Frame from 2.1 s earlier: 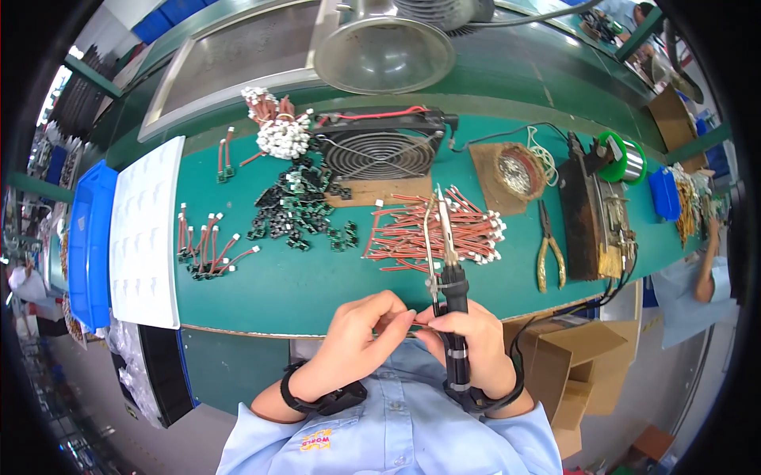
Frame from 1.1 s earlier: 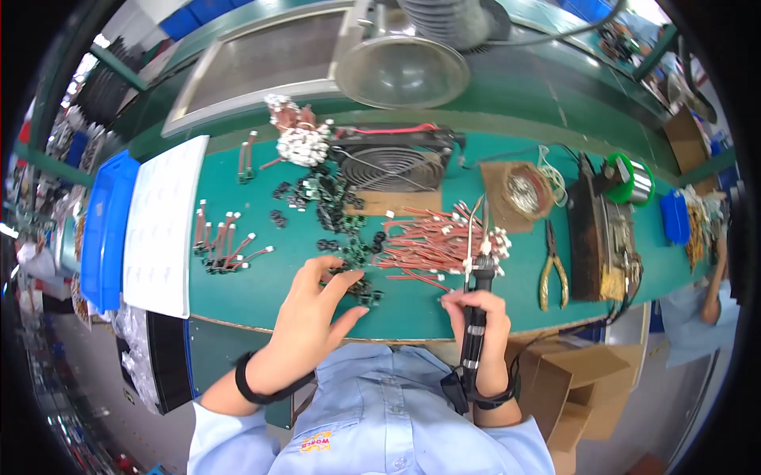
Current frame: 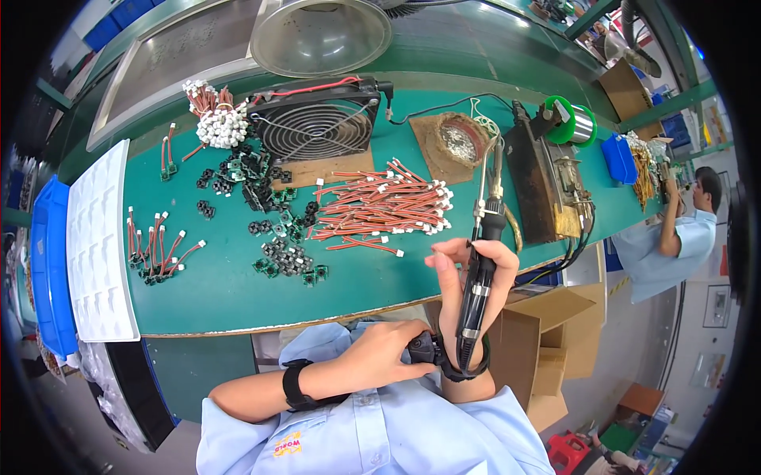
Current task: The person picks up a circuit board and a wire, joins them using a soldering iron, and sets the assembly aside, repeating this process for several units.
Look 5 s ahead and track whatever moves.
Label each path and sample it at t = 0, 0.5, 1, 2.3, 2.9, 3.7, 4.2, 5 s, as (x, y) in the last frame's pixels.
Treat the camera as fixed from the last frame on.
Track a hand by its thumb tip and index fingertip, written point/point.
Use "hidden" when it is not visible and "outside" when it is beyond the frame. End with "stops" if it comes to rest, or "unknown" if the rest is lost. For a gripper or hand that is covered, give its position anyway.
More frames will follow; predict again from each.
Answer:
black soldering iron with solder feed tube: (490, 230) (456, 251) (440, 240) (405, 259) (403, 258) (416, 249) (435, 229) (424, 333)
red wire with white connector: hidden hidden (407, 291) (385, 325) (389, 325) (398, 311) (396, 289) (364, 233)
small green circuit board: hidden (308, 275) (331, 293) (354, 325) (355, 326) (365, 314) (363, 302) (340, 261)
left hand: (432, 370)/(428, 336) (305, 287)/(304, 268) (336, 306)/(330, 289) (341, 317)/(349, 306) (345, 320)/(348, 310) (353, 318)/(362, 298) (360, 311)/(353, 303) (334, 259)/(326, 261)
right hand: (435, 261)/(479, 237) (417, 285)/(446, 267) (400, 292)/(436, 265) (370, 331)/(396, 300) (370, 334)/(401, 297) (381, 325)/(403, 287) (379, 305)/(417, 258) (411, 363)/(426, 325)

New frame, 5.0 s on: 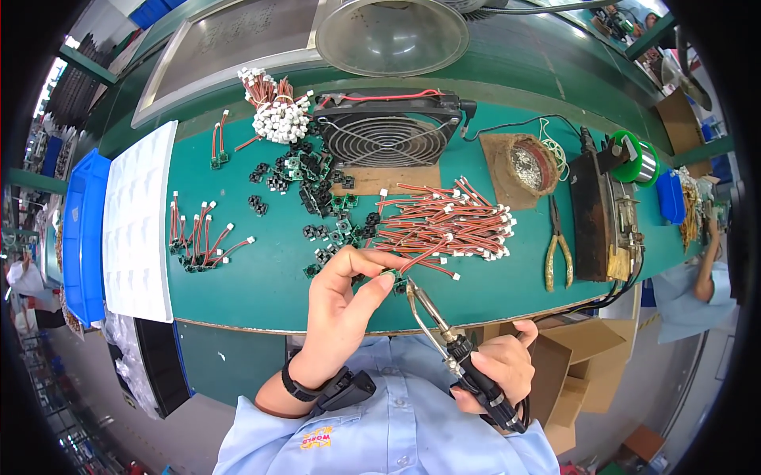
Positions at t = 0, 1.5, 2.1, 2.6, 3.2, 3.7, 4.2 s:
black soldering iron with solder feed tube: (466, 360) (465, 359) (464, 361) (526, 343) (524, 289) (436, 239) (502, 259)
red wire with white connector: (424, 255) hidden (422, 257) (436, 284) (396, 272) (350, 265) (398, 269)
red wire with white connector: (434, 267) (434, 267) (434, 267) (434, 267) (434, 267) (442, 277) (450, 286)
small green circuit board: (396, 281) hidden (393, 284) (383, 296) (346, 296) (320, 297) (363, 294)
right hand: (447, 386)/(471, 355) (447, 384)/(468, 353) (448, 393)/(469, 357) (497, 387)/(540, 346) (489, 313)/(512, 292) (420, 271)/(419, 250) (442, 285)/(480, 274)

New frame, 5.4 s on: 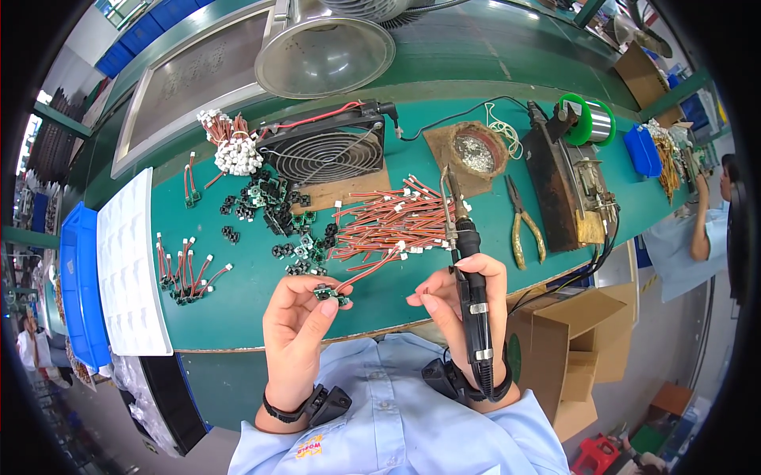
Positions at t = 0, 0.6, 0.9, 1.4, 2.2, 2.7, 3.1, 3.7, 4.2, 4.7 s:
black soldering iron with solder feed tube: (468, 248) (457, 247) (439, 254) (414, 265) (410, 268) (405, 268) stops
red wire with white connector: (371, 270) (410, 279) (403, 288) (380, 305) (376, 311) stops
red wire with white connector: (426, 292) (424, 297) (418, 309) (394, 324) (398, 328) (403, 328) (405, 327) (411, 328) stops
small green circuit board: (331, 294) (368, 296) (370, 300) (359, 312) (358, 316) (358, 318) stops
left hand: (334, 303)/(329, 284) (368, 307)/(365, 289) (362, 302)/(368, 284) (337, 309)/(362, 308) (340, 311)/(363, 311) (343, 314)/(361, 315) (346, 317)/(360, 317) (352, 325)/(345, 311) (349, 322)/(355, 314) (347, 321)/(362, 317)
right hand: (422, 301)/(457, 264) (414, 303)/(448, 273) (405, 313)/(432, 286) (381, 330)/(406, 305) (375, 333)/(401, 309) (380, 337)/(401, 307) (390, 339)/(395, 306) (384, 338)/(405, 307) stops

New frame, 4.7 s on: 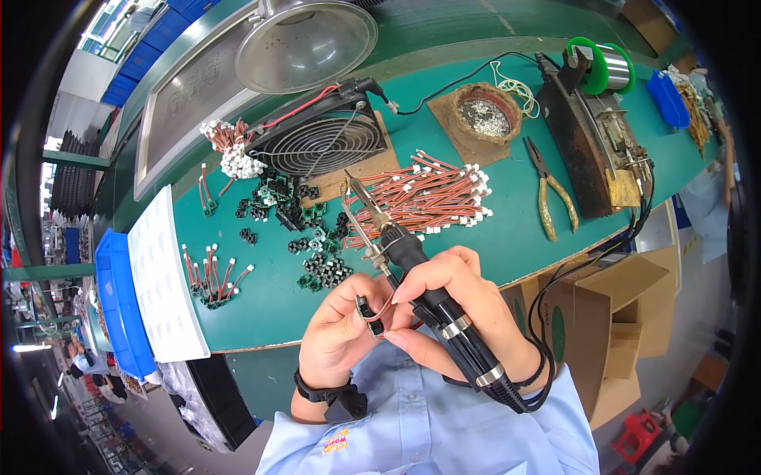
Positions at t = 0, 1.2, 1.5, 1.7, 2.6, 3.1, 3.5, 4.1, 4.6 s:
black soldering iron with solder feed tube: (409, 258) (415, 252) (438, 236) (462, 218) (460, 335) (461, 333) (460, 333) (462, 334) (465, 340)
red wire with white connector: (385, 308) (393, 308) (407, 284) (400, 267) (378, 235) (382, 235) (386, 235) (391, 235) (357, 243)
red wire with white connector: (411, 327) (417, 322) (426, 307) (426, 294) (379, 248) (382, 248) (384, 248) (388, 248) (390, 237)
small green circuit board: (370, 316) (378, 311) (380, 303) (378, 296) (344, 261) (348, 262) (352, 262) stops
left hand: (353, 317)/(373, 310) (363, 311)/(384, 300) (370, 306)/(379, 294) (370, 297)/(374, 285) (346, 268)/(342, 263) unknown
right hand: (396, 330)/(405, 294) (409, 324)/(407, 294) (413, 317)/(423, 277) (420, 303)/(440, 256) (450, 365)/(453, 336) (451, 363)/(455, 334) (451, 369)/(460, 331) (452, 367)/(460, 331) (453, 368)/(461, 341)

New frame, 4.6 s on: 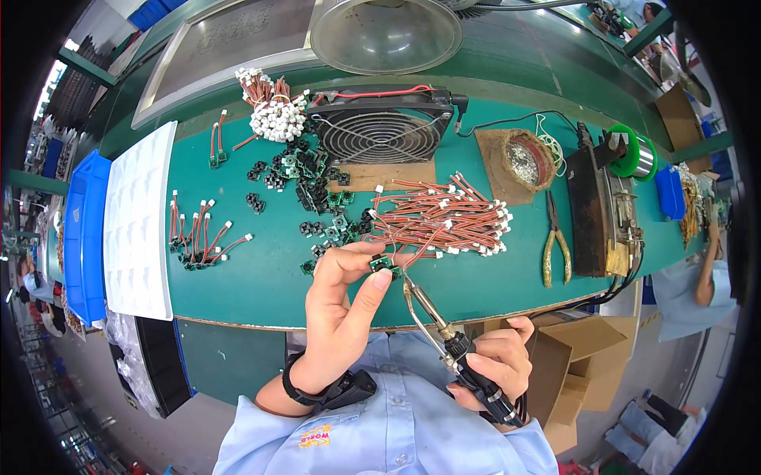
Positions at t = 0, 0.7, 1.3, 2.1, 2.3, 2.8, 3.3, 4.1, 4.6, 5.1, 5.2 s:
black soldering iron with solder feed tube: (464, 359) (546, 249) (503, 258) (440, 245) (449, 272) (478, 289) (486, 290) (498, 262) (486, 271) (472, 287) (472, 287)
red wire with white connector: (391, 243) (400, 266) (303, 269) (218, 231) stops
red wire with white connector: (426, 247) (443, 298) (346, 276) (240, 240) stops
red wire with white connector: hidden hidden hidden (394, 264) (394, 303) (422, 316) (430, 324) (451, 307) (436, 331) (425, 338) (424, 339)
small green circuit board: (385, 267) (372, 289) (286, 281) (214, 257) stops
small green circuit board: hidden hidden hidden hidden (366, 302) hidden hidden (308, 275) (401, 326) (400, 334) (399, 334)
left hand: (381, 276)/(373, 265) (357, 285)/(368, 279) (277, 281)/(283, 279) (327, 300)/(314, 278) (382, 312)/(374, 291) (408, 318)/(403, 310) (419, 333)/(414, 328) (306, 283)/(292, 271) (394, 323)/(395, 306) (384, 329)/(396, 312) (382, 329)/(395, 311)
right hand: (443, 383)/(465, 358) (529, 258)/(554, 233) (464, 285)/(484, 264) (410, 274)/(415, 258) (404, 307)/(422, 290) (424, 326)/(444, 309) (435, 330)/(465, 313) (452, 310)/(495, 278) (428, 335)/(477, 298) (413, 340)/(455, 319) (412, 341)/(455, 320)

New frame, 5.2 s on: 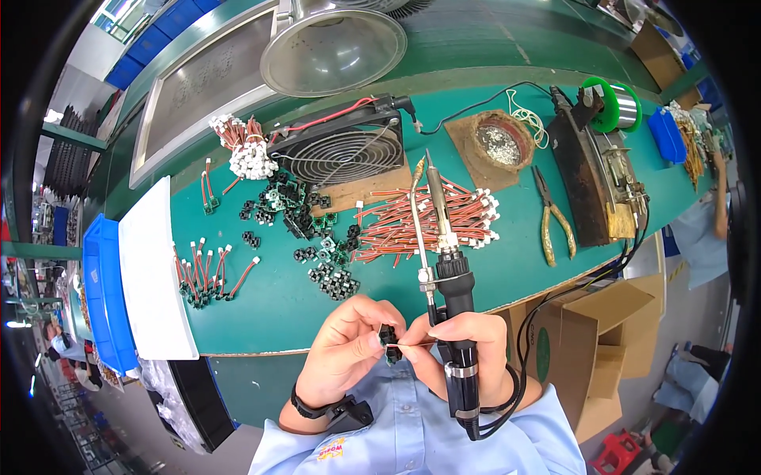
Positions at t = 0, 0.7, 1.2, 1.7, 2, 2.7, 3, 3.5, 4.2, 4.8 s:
black soldering iron with solder feed tube: (455, 286) (454, 287) (454, 287) (454, 286) (454, 286) (452, 283) (452, 283) (450, 285) (444, 284) (455, 271)
red wire with white connector: (415, 344) (418, 344) (419, 343) (421, 343) (422, 343) (426, 343) (426, 343) (428, 344) (432, 342) (441, 330)
small green circuit board: (390, 343) (393, 342) (396, 342) (396, 342) (397, 341) (400, 342) (401, 342) (401, 341) (405, 343) (415, 334)

